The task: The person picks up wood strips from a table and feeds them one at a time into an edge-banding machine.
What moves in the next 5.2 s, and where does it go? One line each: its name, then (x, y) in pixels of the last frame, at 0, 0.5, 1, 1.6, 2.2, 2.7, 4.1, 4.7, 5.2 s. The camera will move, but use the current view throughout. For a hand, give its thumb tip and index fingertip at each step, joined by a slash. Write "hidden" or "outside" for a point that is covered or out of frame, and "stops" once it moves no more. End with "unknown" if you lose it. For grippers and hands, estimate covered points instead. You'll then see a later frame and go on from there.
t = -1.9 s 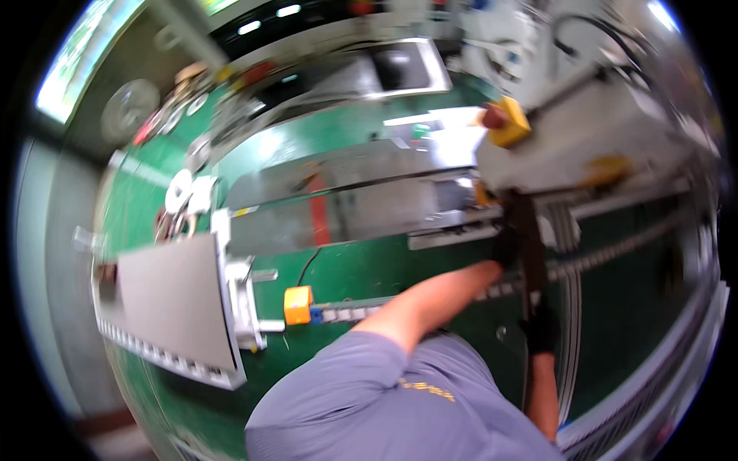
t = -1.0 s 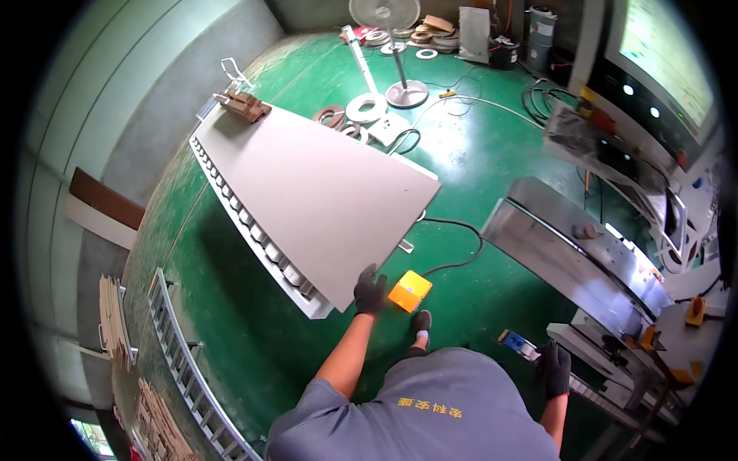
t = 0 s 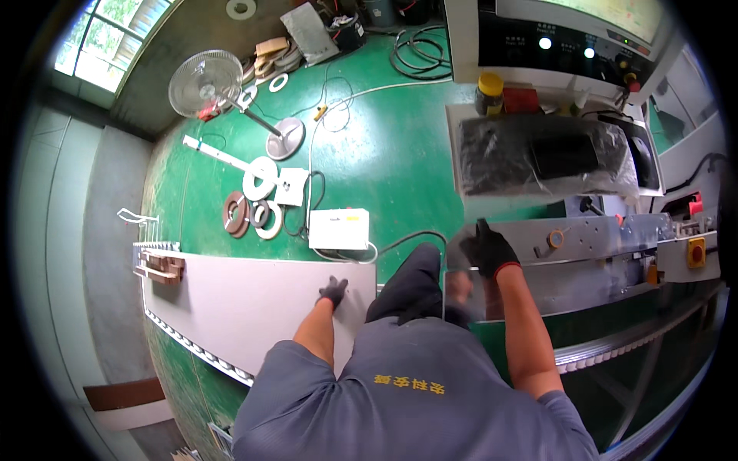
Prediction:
flat metal scraper: hidden hidden hidden hidden (308, 127) (366, 73) (373, 83) (288, 118) (333, 281)
metal pedestal fan: (210, 86) (210, 86) (210, 86) (210, 86) (210, 100) (219, 116) stops
left hand: (347, 281)/(330, 276) (344, 268)/(346, 265) (348, 244)/(348, 249) (292, 57)/(291, 53) (311, 122)/(317, 122) (365, 63)/(366, 67) (371, 72)/(380, 72) (321, 110)/(322, 117) (419, 144)/(425, 152)
right hand: (466, 241)/(481, 215) (475, 254)/(481, 261) (432, 155)/(440, 163) (269, 47)/(268, 55) (196, 84)/(191, 85) (198, 96)/(192, 101) (296, 69)/(295, 69) (285, 121)/(295, 127) (334, 268)/(331, 269)

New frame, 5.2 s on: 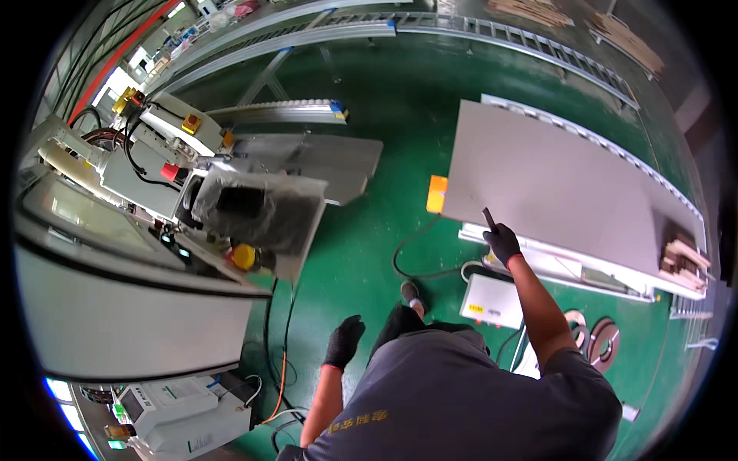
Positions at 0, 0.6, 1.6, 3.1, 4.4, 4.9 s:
flat metal scraper: (490, 221) (481, 200) hidden (483, 162) (645, 212) (660, 229)
stack of long brown wood strips: (685, 264) (685, 264) (685, 264) (685, 264) (685, 264) (664, 286)
left hand: (363, 327)/(362, 320) (363, 235)/(370, 229) (371, 162)/(375, 165) (464, 71)/(461, 73) (691, 229)/(691, 237) (683, 297)/(679, 311)
right hand: (486, 234)/(492, 237) (478, 206)/(486, 213) (483, 142)/(478, 146) (481, 158)/(474, 154) (644, 206)/(640, 201) (660, 222)/(655, 217)

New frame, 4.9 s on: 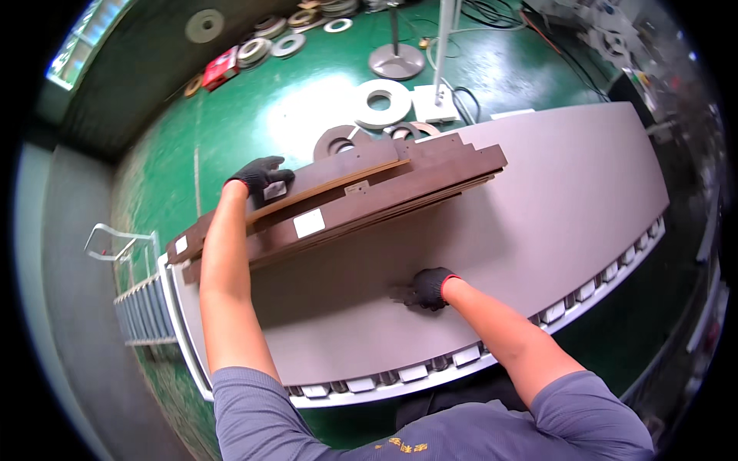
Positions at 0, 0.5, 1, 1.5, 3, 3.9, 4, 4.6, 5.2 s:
flat metal scraper: (402, 294) (402, 295) (408, 289) hidden (608, 199) (430, 266) (421, 264) (392, 252) (496, 348)
stack of long brown wood strips: (344, 198) (355, 203) (369, 196) (407, 227) (616, 167) (604, 173) stops
stack of short brown boards: (184, 245) (184, 245) (184, 245) (184, 245) (184, 245) (184, 245) (184, 245) (202, 228) (389, 269)
left hand: (289, 176)/(281, 162) (302, 181)/(303, 189) (296, 180)/(298, 186) (332, 223)/(331, 228) (615, 188)/(622, 171) (256, 290)/(250, 293) (243, 292)/(241, 296) (186, 230)/(192, 227) (346, 260)/(346, 252)
right hand: (408, 306)/(428, 306) (409, 307)/(432, 310) (398, 283)/(394, 288) (361, 277)/(359, 279) (597, 191)/(596, 194) (430, 274)/(432, 284) (420, 273)/(423, 285) (387, 262)/(394, 274) (488, 350)/(481, 357)

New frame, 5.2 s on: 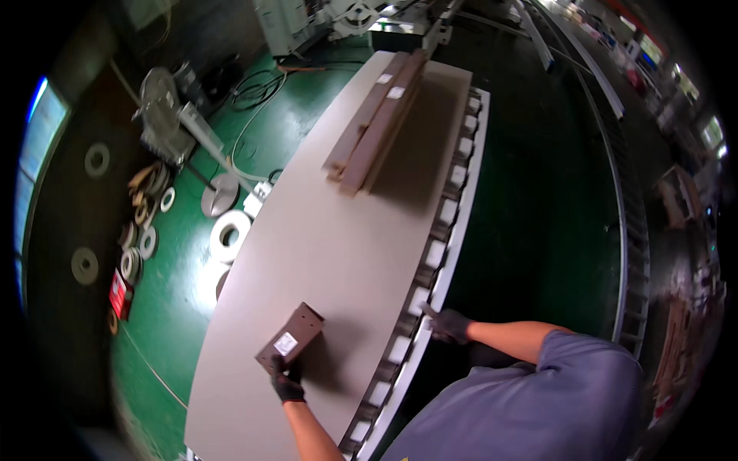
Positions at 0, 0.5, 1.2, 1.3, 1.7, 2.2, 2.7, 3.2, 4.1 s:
flat metal scraper: (430, 312) (544, 223) (536, 119) (535, 109) (527, 79) (486, 50) (458, 22) (429, 9) (414, 7)
stack of short brown boards: (291, 339) (383, 194) (428, 98) (422, 99) (412, 86) (365, 92) (362, 109) (386, 45) (387, 55)
left hand: (273, 357)/(274, 352) (371, 206)/(365, 210) (430, 95)/(427, 107) (427, 96)/(426, 109) (425, 75)/(428, 90) (379, 80)/(376, 93) (372, 80)/(375, 86) (411, 20)/(408, 22) (414, 2)/outside
right hand: (426, 320)/(428, 328) (539, 231)/(541, 238) (570, 183)/(570, 185) (565, 158)/(566, 161) (529, 83)/(532, 86) (491, 51)/(491, 54) (463, 23)/(462, 26) (434, 10)/(427, 12) (416, 9)/(407, 4)

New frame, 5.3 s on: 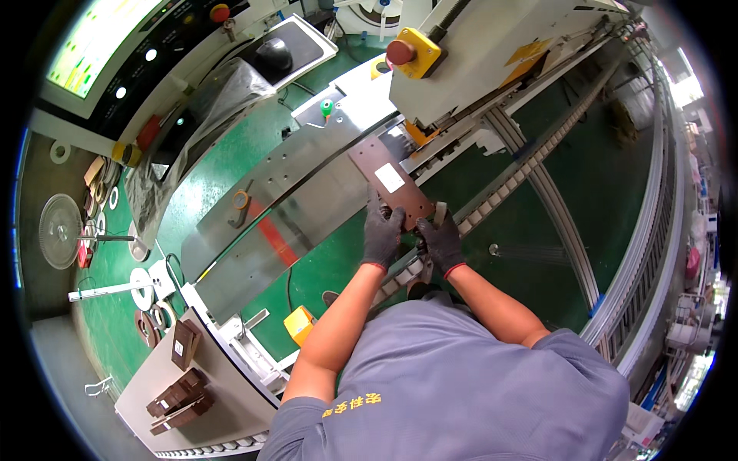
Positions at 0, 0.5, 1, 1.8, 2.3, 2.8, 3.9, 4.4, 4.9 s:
flat metal scraper: (439, 214) (462, 185) (435, 214) (375, 273) (242, 316) (343, 302) (449, 237) hidden hidden
short brown board with label: (391, 181) (412, 159) (463, 136) hidden hidden hidden hidden hidden hidden
short brown board with label: hidden hidden hidden (188, 343) (234, 343) (319, 322) (398, 200) (403, 166) (425, 152)
left hand: (399, 209)/(371, 182) (427, 183)/(404, 167) (474, 150)/(457, 131) (201, 334)/(183, 319) (245, 340)/(217, 335) (337, 321)/(319, 312) (398, 209)/(405, 212) (405, 199)/(396, 184) (437, 184)/(430, 168)
right hand: (417, 222)/(428, 207) (447, 188)/(450, 181) (478, 165)/(476, 156) (367, 278)/(359, 251) (272, 332)/(232, 307) (351, 312)/(320, 288) (418, 241)/(440, 219) (413, 207)/(439, 184) (440, 187)/(451, 168)

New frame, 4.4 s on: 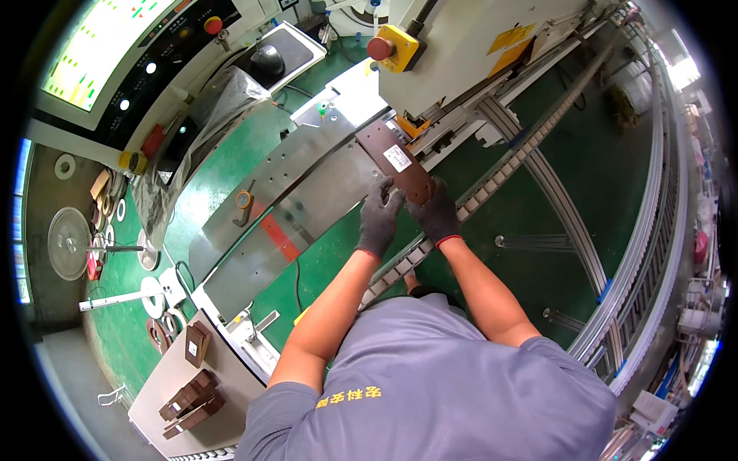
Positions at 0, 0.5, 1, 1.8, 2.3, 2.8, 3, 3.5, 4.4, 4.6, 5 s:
flat metal scraper: hidden hidden hidden (372, 254) (270, 297) (329, 294) (337, 291) (353, 283) (410, 180) (420, 178) (465, 142)
short brown board with label: (397, 161) (418, 147) (488, 115) hidden hidden hidden hidden hidden hidden hidden hidden
short brown board with label: hidden hidden hidden (199, 333) (258, 317) (310, 317) (319, 314) (342, 298) (382, 157) (391, 152) (440, 128)
left hand: (400, 193)/(392, 180) (431, 177)/(424, 162) (469, 142)/(469, 129) (210, 341)/(192, 328) (277, 315)/(256, 306) (326, 313)/(310, 306) (335, 310)/(321, 303) (352, 305)/(350, 287) (398, 196)/(391, 182) (410, 191)/(404, 179) (464, 156)/(464, 141)
right hand: (410, 200)/(434, 177) (436, 180)/(446, 160) (496, 137)/(501, 123) (370, 268)/(358, 239) (287, 307)/(247, 287) (336, 301)/(303, 284) (345, 300)/(314, 282) (359, 297)/(335, 253) (397, 192)/(416, 165) (409, 180)/(425, 162) (463, 142)/(459, 135)

